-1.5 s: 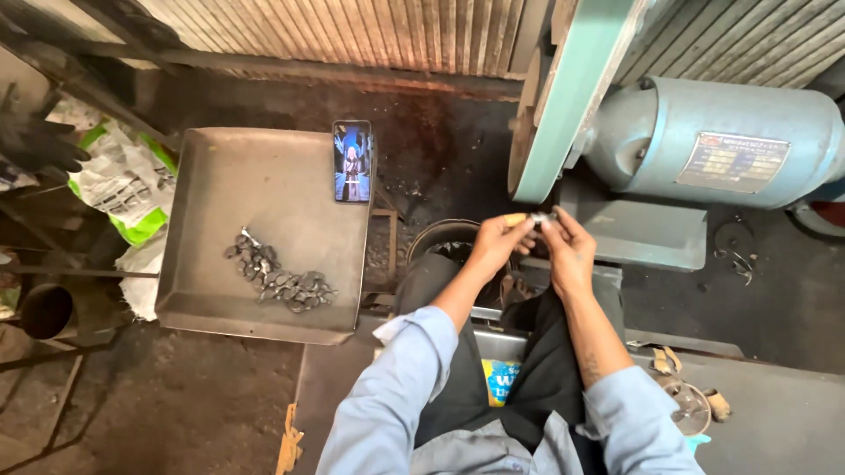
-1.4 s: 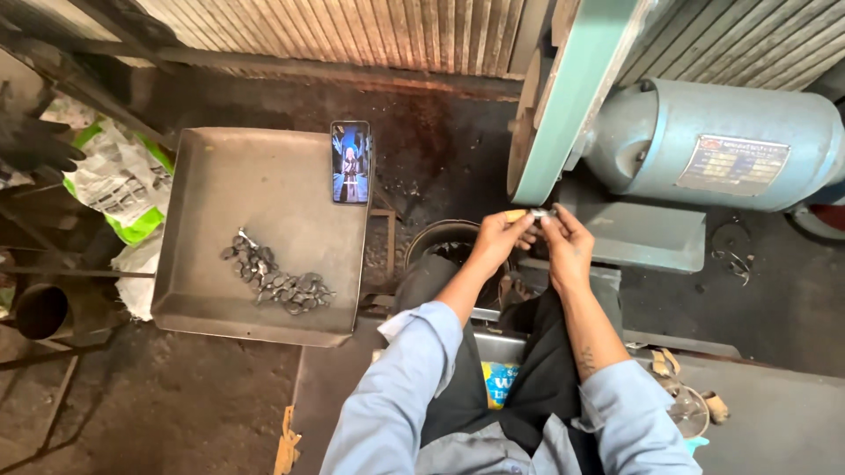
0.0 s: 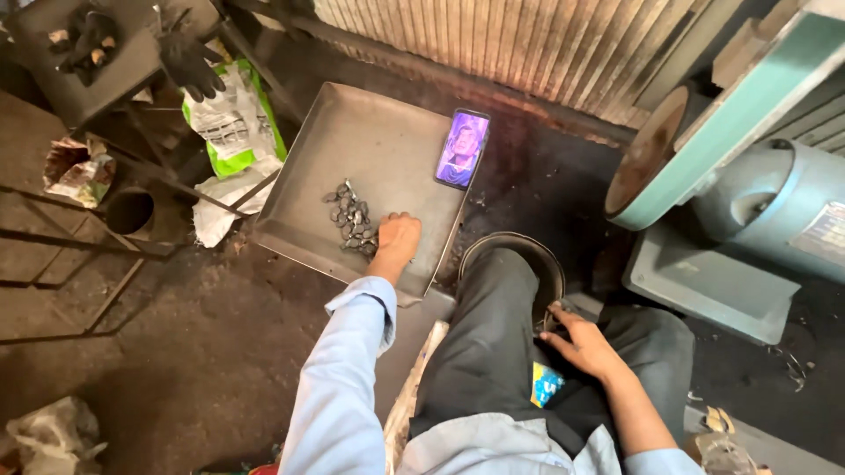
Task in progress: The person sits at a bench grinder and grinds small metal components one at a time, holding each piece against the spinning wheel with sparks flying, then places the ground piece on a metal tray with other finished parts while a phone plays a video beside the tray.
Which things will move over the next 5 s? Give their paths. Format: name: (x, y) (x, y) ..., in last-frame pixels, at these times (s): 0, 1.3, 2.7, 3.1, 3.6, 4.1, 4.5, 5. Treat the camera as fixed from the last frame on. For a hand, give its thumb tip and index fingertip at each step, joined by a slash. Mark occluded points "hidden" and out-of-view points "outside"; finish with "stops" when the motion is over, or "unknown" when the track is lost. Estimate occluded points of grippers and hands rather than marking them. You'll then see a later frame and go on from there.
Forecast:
small metal part: hidden hidden hidden (612, 296) (623, 256) (627, 248) (617, 255) hidden
left hand: (409, 229)/(412, 227) (612, 256)/(618, 256) (459, 234)/(456, 219) (600, 297)/(604, 284) (611, 255)/(616, 253) (614, 248)/(619, 251) (599, 250)/(594, 229) (420, 243)/(423, 234)
right hand: (543, 337)/(550, 306) (632, 260)/(637, 248) (550, 310)/(550, 289) (624, 297)/(620, 281) (630, 265)/(637, 252) (632, 252)/(638, 243) (629, 269)/(647, 257) (541, 326)/(545, 303)

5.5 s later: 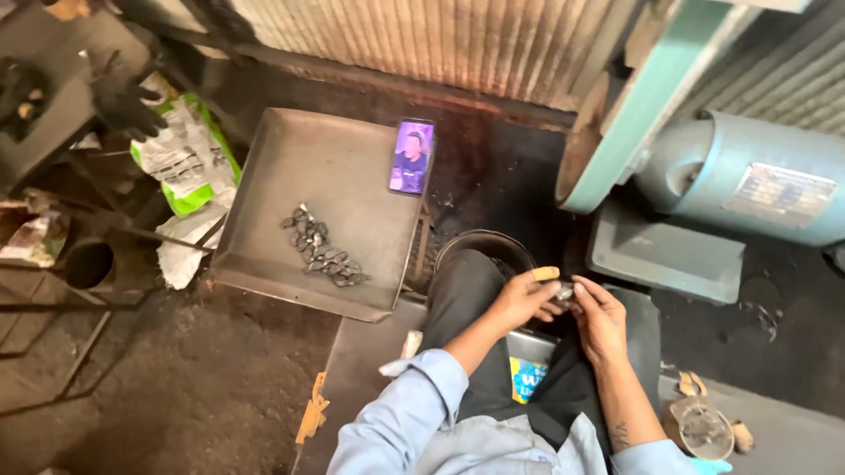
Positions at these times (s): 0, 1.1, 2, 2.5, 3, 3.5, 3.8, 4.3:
small metal part: (565, 293) (587, 228) hidden hidden hidden hidden hidden hidden
small metal part: hidden hidden hidden (558, 288) (568, 269) (569, 264) (569, 264) (587, 228)
left hand: (557, 290)/(557, 274) (577, 231)/(583, 231) (377, 257)/(383, 249) (557, 283)/(566, 263) (555, 275)/(559, 265) (557, 271)/(561, 269) (557, 270)/(561, 268) (576, 230)/(582, 230)
right hand: (577, 288)/(573, 277) (590, 233)/(590, 221) (513, 322)/(515, 294) (563, 294)/(562, 271) (577, 277)/(575, 262) (576, 273)/(576, 260) (576, 274)/(578, 259) (591, 234)/(592, 223)

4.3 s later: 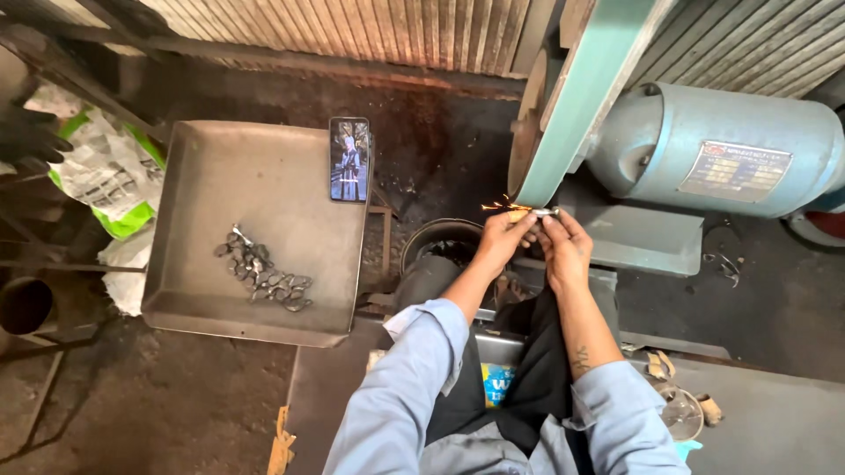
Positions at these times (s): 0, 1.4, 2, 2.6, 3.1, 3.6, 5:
small metal part: hidden hidden (508, 276) (532, 263) (544, 213) (549, 213) hidden
small metal part: hidden hidden (334, 262) (334, 262) (334, 262) (334, 262) (528, 277)
left hand: (533, 216)/(539, 215) (326, 250)/(327, 235) (494, 264)/(495, 257) (519, 269)/(526, 261) (534, 215)/(540, 215) (541, 211)/(540, 203) (523, 289)/(523, 264)
right hand: (549, 219)/(549, 207) (483, 329)/(484, 300) (510, 290)/(521, 258) (541, 270)/(542, 249) (550, 216)/(550, 205) (556, 220)/(562, 204) (531, 280)/(529, 256)

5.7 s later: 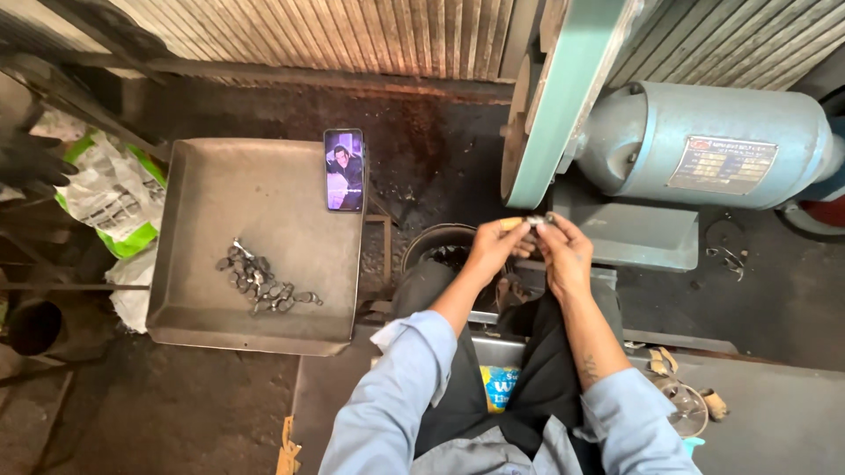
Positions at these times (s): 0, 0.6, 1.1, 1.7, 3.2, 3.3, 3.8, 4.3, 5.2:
small metal part: (306, 297) (306, 297) (401, 294) (528, 289) hidden hidden hidden hidden hidden
pile of small dark metal parts: (257, 280) (257, 280) (257, 280) (257, 280) (257, 280) (257, 280) (261, 262) (285, 277) (308, 284)
left hand: (526, 225)/(532, 223) (531, 215)/(539, 214) (313, 296)/(314, 287) (525, 283)/(523, 268) (491, 227)/(483, 210) (414, 230)/(405, 213) (271, 237)/(250, 226) (330, 244)/(330, 229) (497, 274)/(504, 267)
right hand: (541, 226)/(546, 211) (549, 221)/(554, 207) (492, 309)/(491, 282) (544, 275)/(538, 262) (552, 238)/(568, 219) (546, 254)/(551, 236) (464, 300)/(457, 271) (452, 295)/(447, 265) (523, 271)/(518, 257)

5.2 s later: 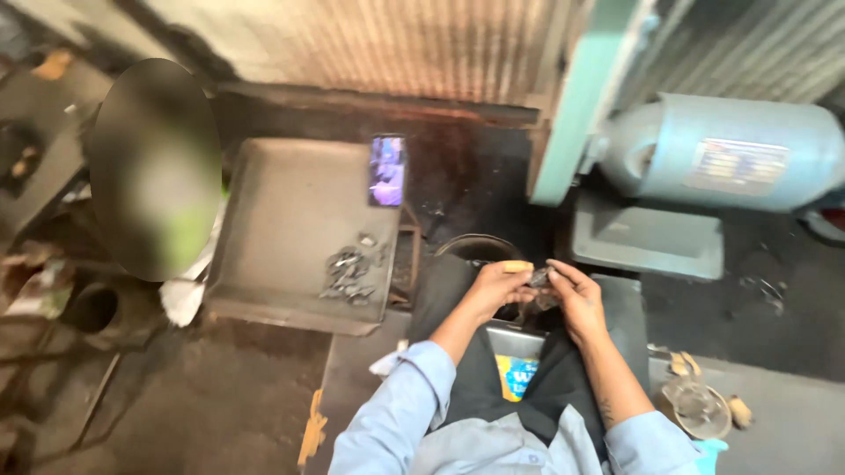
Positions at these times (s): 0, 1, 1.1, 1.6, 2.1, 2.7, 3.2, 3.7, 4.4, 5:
small metal part: (540, 277) (561, 224) (561, 223) hidden hidden hidden hidden hidden hidden hidden
small metal part: hidden hidden hidden hidden hidden (555, 253) (562, 220) (558, 228) hidden hidden
left hand: (526, 274)/(533, 269) (549, 227)/(557, 228) (549, 227)/(557, 228) (424, 234)/(422, 222) (470, 264)/(468, 249) (542, 259)/(548, 250) (550, 224)/(557, 223) (535, 227)/(528, 215) (386, 226)/(383, 219) (540, 270)/(547, 263)
right hand: (552, 273)/(547, 261) (565, 229)/(571, 219) (565, 229)/(572, 218) (563, 266)/(569, 248) (512, 286)/(514, 262) (563, 261)/(566, 242) (565, 225)/(573, 213) (564, 242)/(578, 224) (504, 337)/(503, 305) (556, 276)/(559, 258)

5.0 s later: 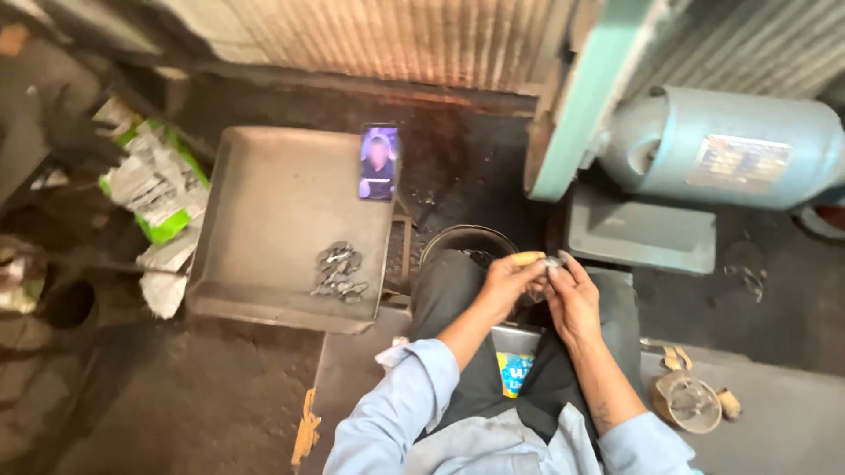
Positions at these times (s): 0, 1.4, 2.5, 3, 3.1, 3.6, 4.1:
small metal part: (552, 261) (562, 215) hidden hidden hidden hidden hidden
small metal part: hidden hidden (545, 272) (552, 238) (553, 225) (560, 213) hidden
left hand: (537, 265)/(544, 257) (550, 218)/(551, 213) (538, 266)/(541, 263) (538, 242)/(543, 237) (543, 229)/(548, 227) (551, 215)/(557, 216) (370, 244)/(371, 237)
right hand: (553, 271)/(556, 252) (566, 226)/(573, 214) (557, 265)/(553, 256) (558, 245)/(561, 229) (560, 233)/(564, 217) (563, 219)/(565, 206) (531, 285)/(535, 263)

